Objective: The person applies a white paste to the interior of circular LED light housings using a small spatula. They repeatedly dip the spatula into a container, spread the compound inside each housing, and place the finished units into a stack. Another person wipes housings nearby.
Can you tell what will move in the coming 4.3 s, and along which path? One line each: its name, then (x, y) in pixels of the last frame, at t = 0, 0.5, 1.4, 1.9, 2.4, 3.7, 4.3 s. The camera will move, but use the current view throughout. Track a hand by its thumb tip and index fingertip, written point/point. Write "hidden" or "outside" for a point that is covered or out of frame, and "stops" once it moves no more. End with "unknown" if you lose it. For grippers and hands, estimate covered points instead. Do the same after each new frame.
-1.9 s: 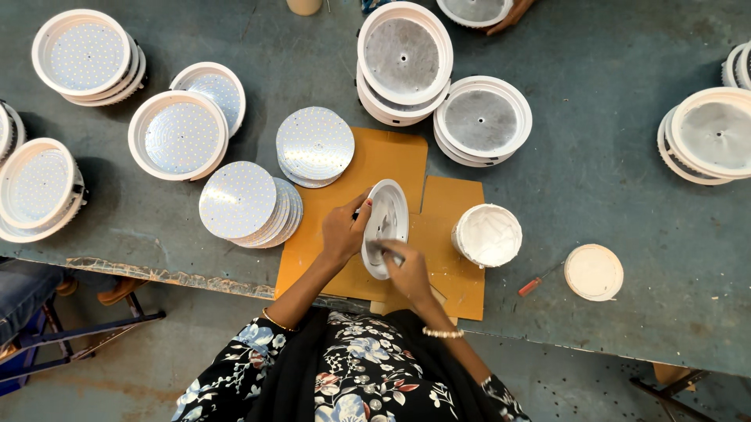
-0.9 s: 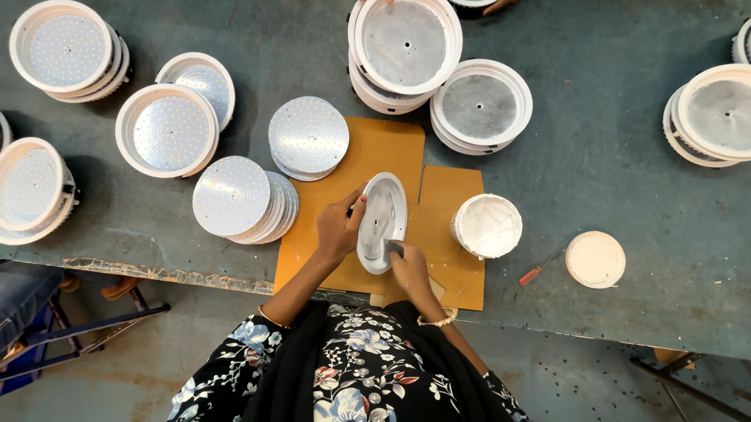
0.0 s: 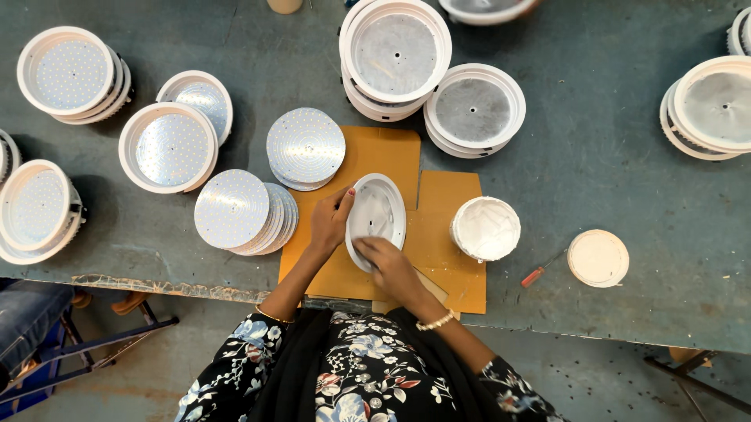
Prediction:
small metal spatula: (367, 249) (386, 216) (376, 200) (389, 201) (379, 234) (368, 234) (393, 243)
right hand: (376, 262)/(357, 242) (389, 213)/(388, 204) (372, 201)/(372, 200) (389, 204)/(385, 200) (385, 238)/(382, 225) (368, 240)/(362, 227) (402, 257)/(391, 236)

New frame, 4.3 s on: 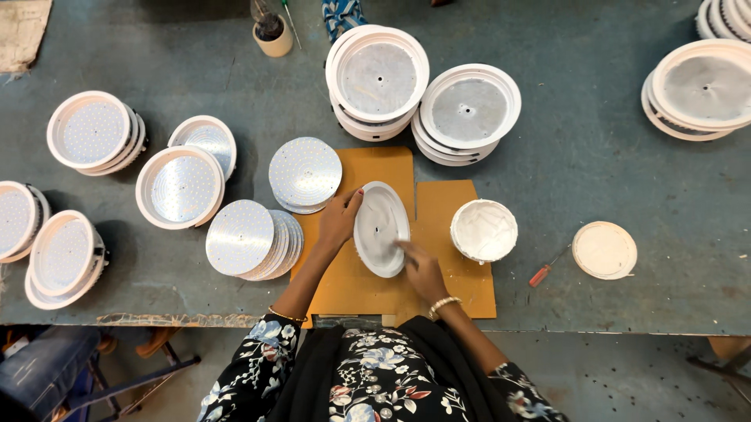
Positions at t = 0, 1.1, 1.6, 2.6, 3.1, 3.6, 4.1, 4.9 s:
white round light housing: (381, 229) (342, 255) (313, 253) stops
small metal spatula: (399, 249) (485, 206) (505, 212) (500, 223) (337, 176) (332, 201) (371, 193) (337, 248)
round LED board: (305, 171) (305, 171) (305, 171) (303, 151) (331, 194) (324, 195) (334, 212) (358, 208)
left hand: (360, 192)/(360, 190) (332, 238)/(333, 232) (329, 157)/(292, 129) (329, 150)/(289, 115) (287, 178)/(336, 174) (283, 178)/(340, 177) (306, 212)/(357, 175) (329, 173)/(375, 185)
right hand: (409, 261)/(396, 242) (478, 215)/(491, 193) (499, 210)/(513, 207) (494, 222)/(498, 216) (339, 196)/(343, 168) (334, 219)/(337, 199) (361, 197)/(368, 189) (340, 252)/(328, 229)

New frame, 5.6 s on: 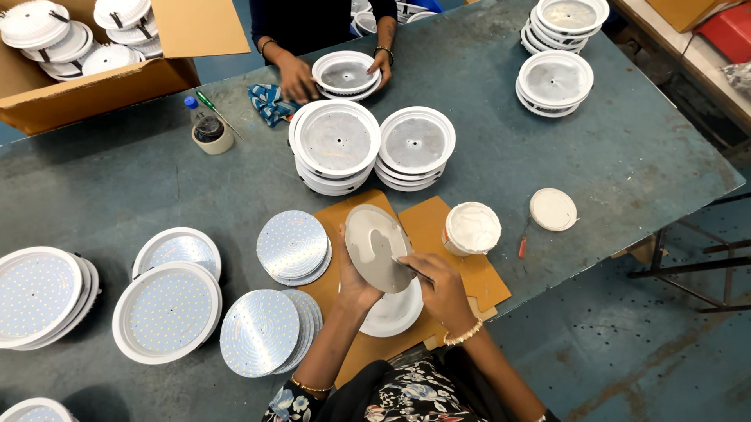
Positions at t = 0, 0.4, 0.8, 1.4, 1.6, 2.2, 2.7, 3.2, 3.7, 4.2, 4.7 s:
small metal spatula: (412, 268) (419, 257) (414, 263) (412, 242) (401, 252) (387, 238) (404, 230) (405, 239) (400, 263) (409, 299) (406, 273)
round LED board: (378, 247) (386, 239) (390, 236) (379, 247) (374, 245) (378, 247) (382, 247) (382, 251) (384, 254) (385, 264) (381, 266)
left hand: (338, 227)/(382, 220) (359, 226)/(390, 218) (390, 252)/(358, 201) (354, 249)/(381, 230) (352, 250)/(376, 231) (348, 242)/(378, 230) (343, 239)/(386, 226) (344, 238)/(385, 228) (349, 239)/(388, 232) (343, 241)/(389, 231) (339, 247)/(379, 236)
right hand: (422, 276)/(402, 257) (416, 259)/(410, 245) (409, 261)/(407, 260) (405, 242)/(406, 237) (395, 257)/(398, 254) (391, 238)/(379, 226) (410, 236)/(397, 222) (405, 243)/(393, 231) (401, 268)/(387, 257) (426, 296)/(404, 282) (419, 287)/(399, 263)

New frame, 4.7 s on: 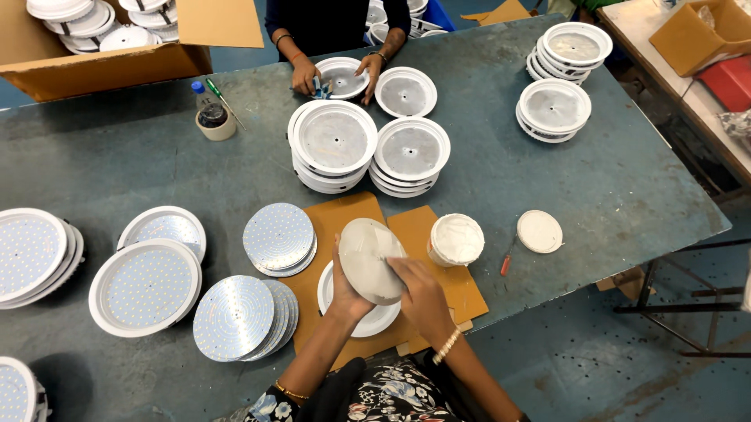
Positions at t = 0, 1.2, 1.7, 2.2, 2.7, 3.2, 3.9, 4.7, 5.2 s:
white round light housing: (359, 300) (364, 298) (291, 286) outside (72, 409) (36, 400) stops
small metal spatula: (397, 270) (506, 258) (506, 221) (434, 225) (434, 233) (425, 263) (358, 271) (332, 268) (327, 172)
round LED board: (373, 260) (363, 298) (292, 284) outside (77, 408) (41, 398) stops
round LED board: (233, 318) (233, 318) (233, 318) (233, 318) (233, 318) (233, 318) (197, 329) (187, 331) (187, 331)
left hand: (334, 238)/(374, 232) (328, 298)/(325, 304) (248, 326)/(258, 324) outside outside (141, 377)/(90, 417) (172, 337)/(176, 327) (173, 342)/(192, 334) (166, 346)/(193, 336)
right hand: (408, 285)/(391, 259) (507, 262)/(504, 249) (505, 226)/(500, 213) (436, 234)/(428, 221) (434, 238)/(427, 228) (421, 266)/(420, 252) (370, 265)/(367, 259) (343, 266)/(343, 265) (337, 169)/(338, 165)

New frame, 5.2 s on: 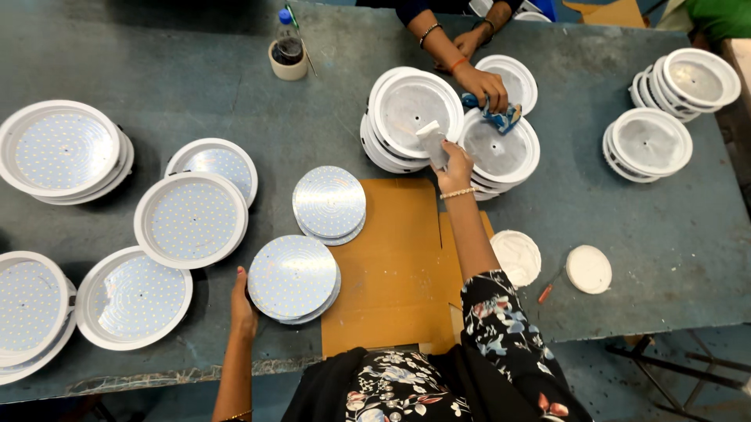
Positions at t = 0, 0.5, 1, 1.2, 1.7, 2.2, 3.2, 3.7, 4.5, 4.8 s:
small metal spatula: (433, 143) (425, 137) (422, 125) (424, 127) (435, 154) (435, 154) (433, 270) (426, 268) (434, 278) (434, 278)
white round light housing: (419, 114) (419, 112) (415, 103) (418, 103) (429, 125) (426, 123) (408, 253) (401, 261) stops
round LED board: (292, 277) (292, 277) (292, 277) (292, 277) (292, 277) (292, 277) (292, 277) (292, 277) (292, 262) (269, 264)
left hand: (240, 270)/(262, 265) (249, 271)/(264, 267) (249, 271)/(262, 267) (249, 270)/(263, 266) (250, 268)/(264, 266) (248, 270)/(260, 267) (243, 253)/(262, 251) (248, 240)/(258, 263) (301, 264)/(256, 237) (273, 264)/(236, 249)
right hand: (446, 142)/(446, 139) (436, 135)/(437, 132) (436, 123)/(435, 123) (436, 124)/(436, 124) (448, 154)/(449, 153) (448, 153)/(450, 151) (440, 267)/(439, 265) (428, 257)/(437, 248) (530, 301)/(549, 292) (544, 291)/(562, 286)

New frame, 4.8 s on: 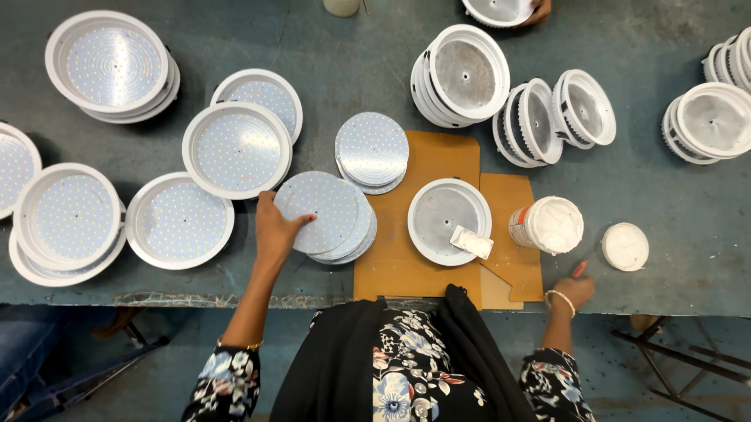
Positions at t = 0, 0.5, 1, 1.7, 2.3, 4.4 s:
round LED board: (316, 212) (315, 232) (343, 241) (301, 212) (328, 223) hidden
red-handled screwdriver: (581, 268) (507, 255) (398, 236) (425, 213) (408, 183) (408, 183)
left hand: (312, 216)/(277, 198) (307, 232)/(306, 221) (336, 243)/(335, 228) (296, 214)/(282, 195) (321, 231)/(288, 203) (341, 226)/(344, 215)
right hand: (576, 271)/(594, 267) (618, 277)/(621, 274) (401, 243)/(394, 222) (424, 219)/(421, 201) (376, 197)/(378, 208) (340, 263)/(375, 226)

